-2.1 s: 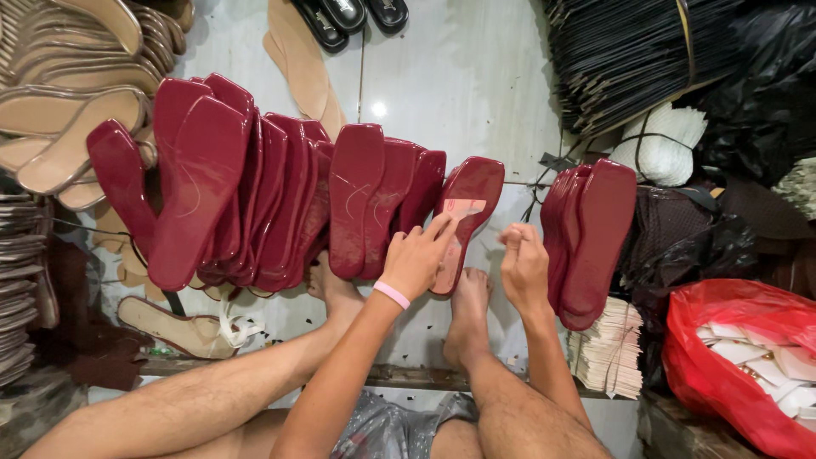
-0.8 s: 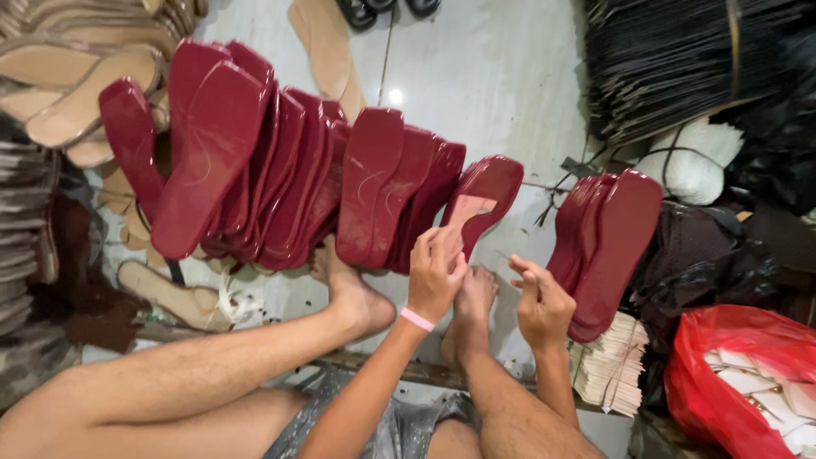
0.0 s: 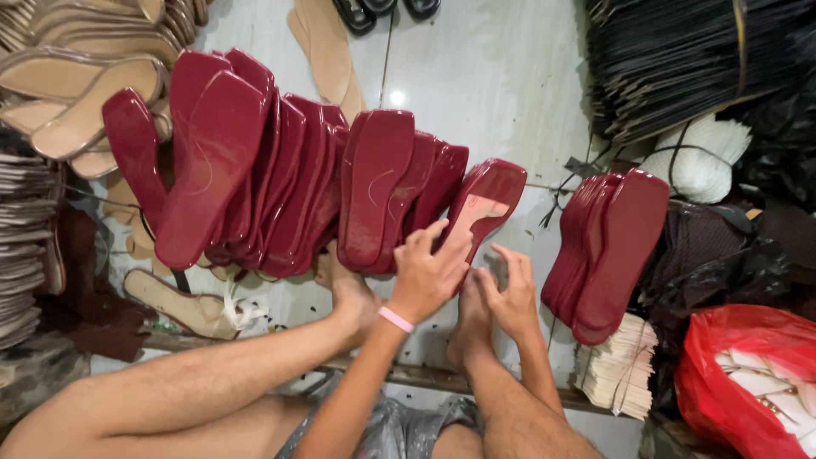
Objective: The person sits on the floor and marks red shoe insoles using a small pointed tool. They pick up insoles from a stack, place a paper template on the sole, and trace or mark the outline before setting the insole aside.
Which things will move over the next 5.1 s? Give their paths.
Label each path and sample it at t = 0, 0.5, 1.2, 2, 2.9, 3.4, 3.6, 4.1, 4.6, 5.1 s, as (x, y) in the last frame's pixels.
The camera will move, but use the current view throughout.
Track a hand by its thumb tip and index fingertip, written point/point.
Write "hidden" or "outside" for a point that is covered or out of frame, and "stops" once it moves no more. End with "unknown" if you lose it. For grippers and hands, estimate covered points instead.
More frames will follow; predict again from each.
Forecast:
pink paper template: (464, 228) (462, 236) (458, 240) (459, 240) (469, 235) (454, 228) (430, 220) (456, 222) (459, 241) (460, 242)
glossy red insole: (477, 222) (477, 222) (477, 222) (477, 222) (477, 222) (471, 222) (468, 219) (376, 187) stops
left hand: (462, 270)/(462, 236) (430, 288)/(442, 255) (428, 293)/(445, 257) (442, 270)/(447, 256) (447, 261)/(481, 216) (462, 256)/(451, 227) (427, 246)/(425, 229) (454, 246)/(454, 225) (430, 292)/(447, 242) (433, 297)/(449, 252)
right hand: (482, 272)/(495, 247) (458, 282)/(475, 240) (456, 287)/(471, 244) (460, 282)/(479, 243) (493, 249)/(486, 235) (527, 264)/(516, 255) (535, 263)/(523, 255) (512, 259)/(510, 256) (455, 285)/(477, 237) (456, 288)/(471, 242)

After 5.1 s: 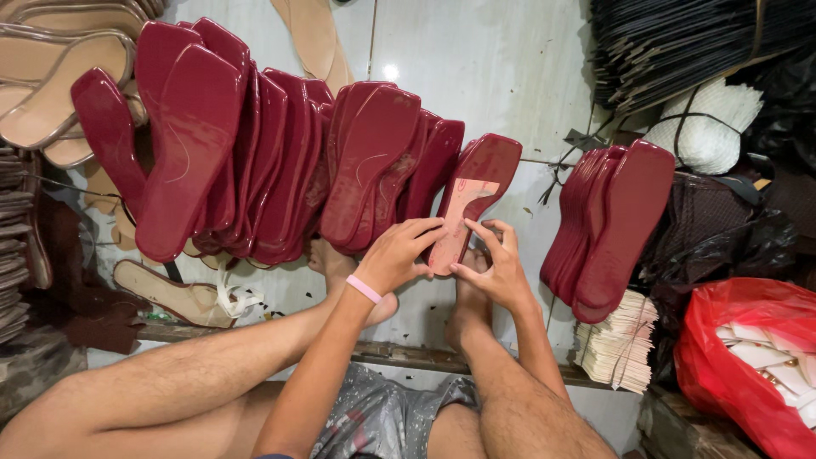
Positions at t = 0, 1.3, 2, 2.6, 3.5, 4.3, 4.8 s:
pink paper template: (456, 221) (456, 219) (461, 213) (457, 215) (451, 190) (455, 217) (455, 218)
small pointed marking tool: hidden hidden (500, 203) (493, 236) hidden hidden hidden
left hand: (430, 278)/(445, 231) (437, 270)/(443, 227) (438, 252)/(463, 198) (465, 256)/(461, 198) (447, 221)/(438, 202) (429, 273)/(445, 224) (426, 270)/(447, 225)
right hand: (453, 268)/(467, 221) (452, 267)/(470, 219) (511, 213)/(507, 204) (510, 251)/(503, 241) (531, 239)/(522, 238) (452, 266)/(469, 220) (449, 269)/(467, 222)

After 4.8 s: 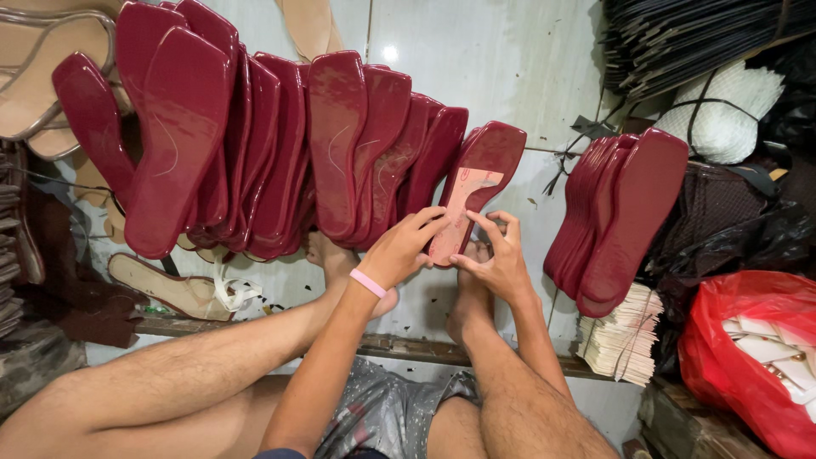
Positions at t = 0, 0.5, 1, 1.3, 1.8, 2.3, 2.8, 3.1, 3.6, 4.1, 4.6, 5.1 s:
pink paper template: (458, 210) (457, 210) (462, 205) (462, 206) (459, 202) (346, 169) (450, 209) (456, 213) (456, 211) (457, 211) stops
small pointed marking tool: hidden hidden hidden (501, 193) (504, 219) (513, 229) hidden hidden hidden hidden hidden hidden
glossy red insole: (474, 193) (474, 193) (474, 193) (474, 193) (474, 193) (381, 142) (332, 134) stops
left hand: (428, 264)/(449, 218) (441, 251)/(449, 218) (443, 229)/(465, 187) (449, 225)/(466, 187) (462, 239)/(467, 184) (367, 199)/(350, 180) (458, 237)/(444, 185) (437, 270)/(436, 211) (429, 266)/(442, 220) (430, 264)/(443, 223) (430, 251)/(443, 223) (446, 230)/(461, 196)
right hand: (451, 262)/(470, 214) (455, 258)/(475, 212) (524, 204)/(517, 197) (513, 202)/(509, 194) (524, 240)/(515, 225) (546, 236)/(533, 226) (491, 236)/(497, 225) (452, 261)/(476, 211) (452, 267)/(467, 214) (452, 268)/(467, 213) (452, 267)/(467, 213) (532, 209)/(523, 206)

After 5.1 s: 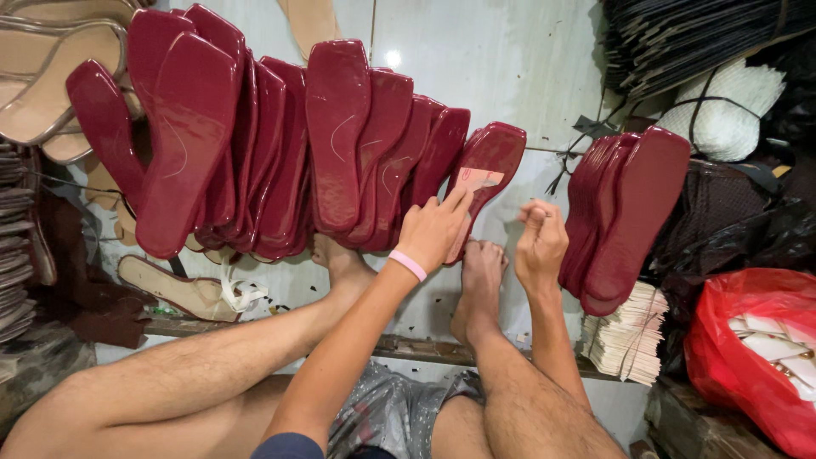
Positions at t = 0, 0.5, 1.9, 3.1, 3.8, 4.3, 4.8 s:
left hand: (451, 227)/(466, 193) (445, 230)/(471, 185) (469, 223)/(461, 191) (434, 257)/(447, 218) (431, 250)/(445, 218) (441, 250)/(445, 221) (445, 239)/(450, 207)
right hand: (537, 206)/(528, 202) (499, 212)/(494, 194) (509, 227)/(508, 221) (455, 246)/(473, 202) stops

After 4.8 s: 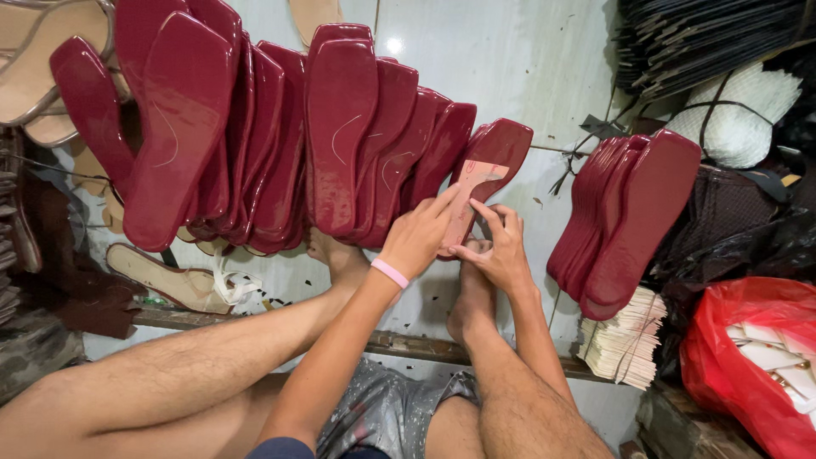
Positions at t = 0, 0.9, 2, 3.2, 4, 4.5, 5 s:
pink paper template: (464, 200) (466, 199) (311, 140) (457, 205) stops
small pointed marking tool: hidden (504, 188) (518, 227) hidden hidden hidden hidden
glossy red insole: (479, 186) (479, 186) (329, 115) (335, 122) stops
left hand: (445, 239)/(452, 207) (451, 218)/(473, 180) (335, 174)/(306, 157) (428, 260)/(446, 212) (427, 258)/(445, 215) (426, 260)/(444, 215) (447, 232)/(456, 206)
right hand: (454, 252)/(475, 203) (515, 200)/(512, 189) (549, 232)/(538, 223) (450, 255)/(469, 204) (445, 258)/(468, 207) (444, 257)/(468, 207) (473, 234)/(495, 204)

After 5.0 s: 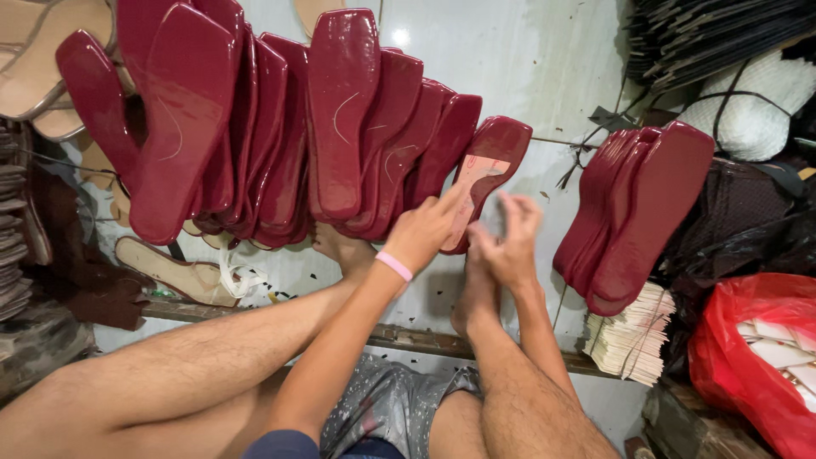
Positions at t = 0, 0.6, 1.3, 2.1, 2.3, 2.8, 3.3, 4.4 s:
pink paper template: (465, 194) (468, 189) (462, 190) (346, 149) (298, 118) (464, 183) (475, 184) (478, 184)
small pointed marking tool: hidden (514, 183) (515, 197) (516, 211) (516, 212) (515, 230) hidden hidden
glossy red insole: (481, 182) (481, 182) (481, 182) (385, 129) (325, 113) (333, 121) stops
glossy red insole: hidden hidden hidden (467, 182) (467, 182) (467, 182) (484, 172) (488, 173)
left hand: (450, 223)/(460, 197) (460, 206)/(476, 170) (446, 211)/(473, 171) (369, 184)/(342, 157) (320, 155)/(275, 118) (470, 221)/(442, 180) (464, 223)/(451, 192) (461, 257)/(465, 201)
right hand: (477, 224)/(498, 195) (524, 192)/(518, 182) (501, 229)/(499, 220) (543, 220)/(534, 212) (543, 220)/(533, 212) (532, 220)/(523, 220) (477, 241)/(492, 197) (481, 229)/(493, 186)

